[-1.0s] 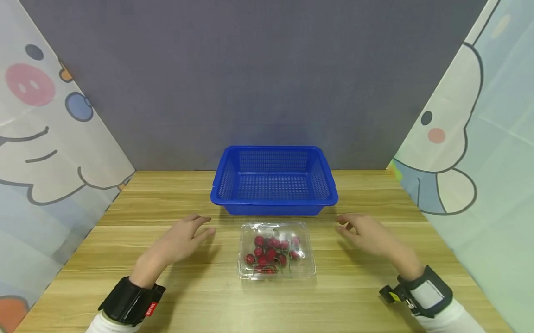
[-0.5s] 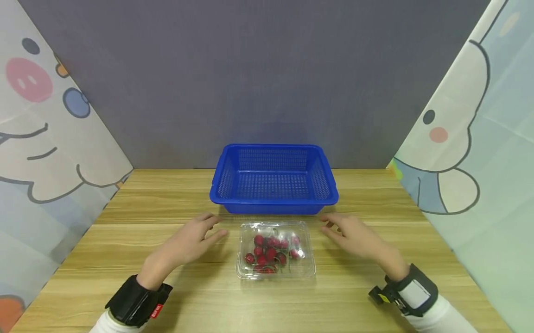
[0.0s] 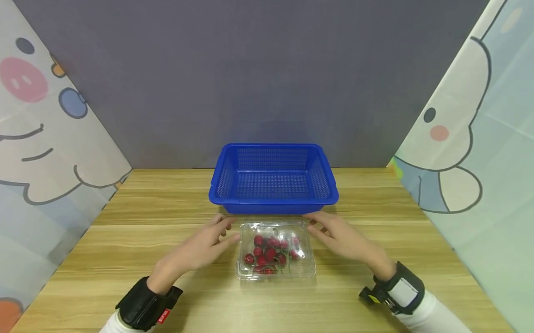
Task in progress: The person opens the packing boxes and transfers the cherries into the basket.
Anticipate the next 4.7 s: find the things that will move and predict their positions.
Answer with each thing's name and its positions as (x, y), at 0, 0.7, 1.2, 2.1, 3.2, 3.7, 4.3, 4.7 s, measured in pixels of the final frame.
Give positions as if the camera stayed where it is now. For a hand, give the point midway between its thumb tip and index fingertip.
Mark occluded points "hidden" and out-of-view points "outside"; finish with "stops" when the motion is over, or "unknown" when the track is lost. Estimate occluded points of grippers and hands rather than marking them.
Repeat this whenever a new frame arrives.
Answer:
clear plastic clamshell cherry box: (276, 250) (276, 251) (275, 253) (275, 259) (275, 263) stops
left hand: (237, 231) (248, 240) (248, 239) (250, 236) (263, 249) (264, 250) (262, 236) (265, 238)
right hand: (307, 225) (301, 232) (301, 238) (303, 243) (295, 253) (289, 247) (287, 251) (287, 252)

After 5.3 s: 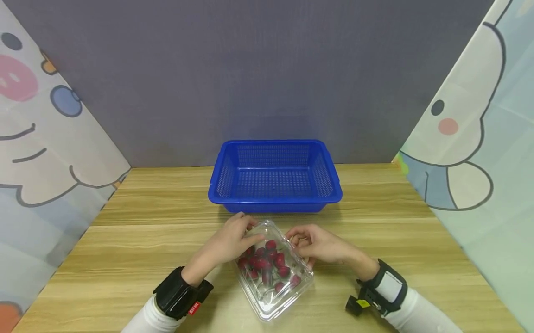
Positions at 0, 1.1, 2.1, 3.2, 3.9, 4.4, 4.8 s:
clear plastic clamshell cherry box: (273, 268) (272, 273) (273, 274) (275, 277) stops
left hand: (259, 235) (252, 246) (251, 251) (254, 255) stops
right hand: (288, 253) (290, 255) (290, 257) (292, 260) stops

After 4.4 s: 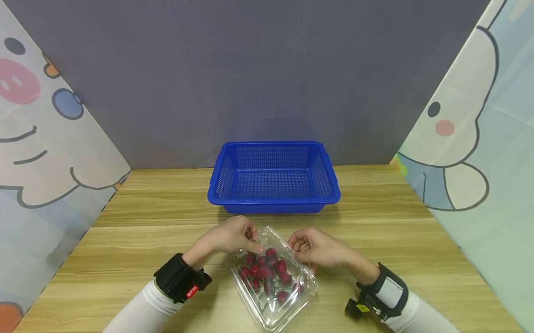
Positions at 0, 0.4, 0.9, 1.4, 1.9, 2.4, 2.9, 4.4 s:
right hand: (292, 262) (293, 263) (292, 265) (292, 264) (289, 266) (282, 260) (282, 257) (286, 261)

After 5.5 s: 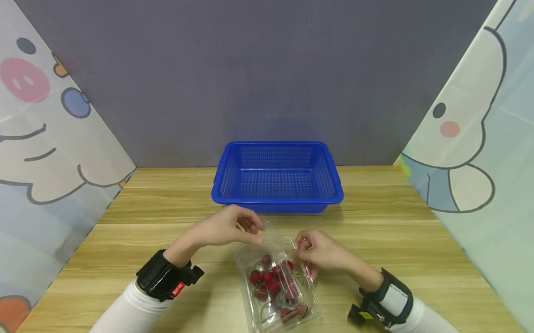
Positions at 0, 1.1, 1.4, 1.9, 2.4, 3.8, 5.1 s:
clear plastic clamshell cherry box: (275, 281) (273, 279) (273, 278) (271, 276) (267, 276) (259, 266) (259, 263)
red cherries with stems: hidden (264, 269) (264, 268) (266, 265) (266, 265) (270, 252) (268, 250)
small bunch of red cherries: hidden (281, 278) (282, 277) (282, 275) (282, 275) (284, 265) (281, 262)
left hand: (261, 241) (235, 230) (234, 226) (225, 224) (217, 225) (215, 231) (220, 235)
right hand: (294, 260) (303, 257) (303, 255) (304, 254) (305, 254) (309, 248) (307, 241)

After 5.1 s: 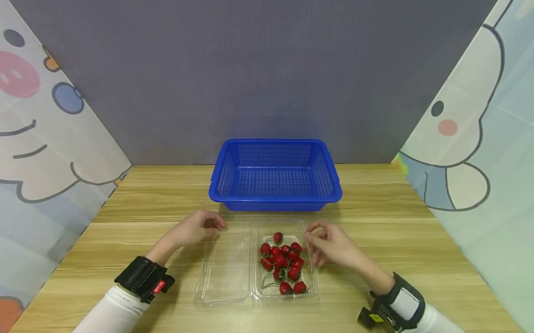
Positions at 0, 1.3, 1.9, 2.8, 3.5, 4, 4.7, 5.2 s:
red cherries with stems: (266, 249) (266, 249) (266, 249) (267, 249) (269, 247) (271, 236) (283, 209) (293, 190)
right hand: (306, 240) (276, 263) (272, 267) (275, 268) (275, 255) (276, 243) (290, 214) (300, 195)

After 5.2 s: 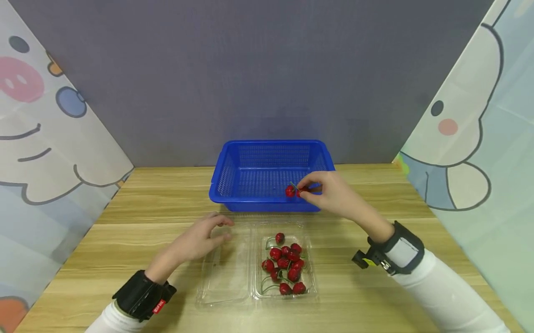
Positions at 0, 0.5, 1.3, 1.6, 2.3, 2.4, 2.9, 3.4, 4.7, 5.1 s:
red cherries with stems: (292, 191) (298, 181) (303, 175) (303, 174) (298, 190) stops
small bunch of red cherries: (281, 263) (281, 263) (281, 263) (281, 263) (281, 263) (281, 263) (281, 263) (281, 263) (289, 277) (287, 281)
left hand: (228, 234) (237, 236) (257, 252) (264, 259) (273, 264) (274, 264) (285, 261) (293, 263) (285, 286) (288, 280)
right hand: (299, 195) (304, 183) (308, 175) (309, 173) (310, 177) (309, 178) (306, 181) (304, 185) (302, 189) (302, 190)

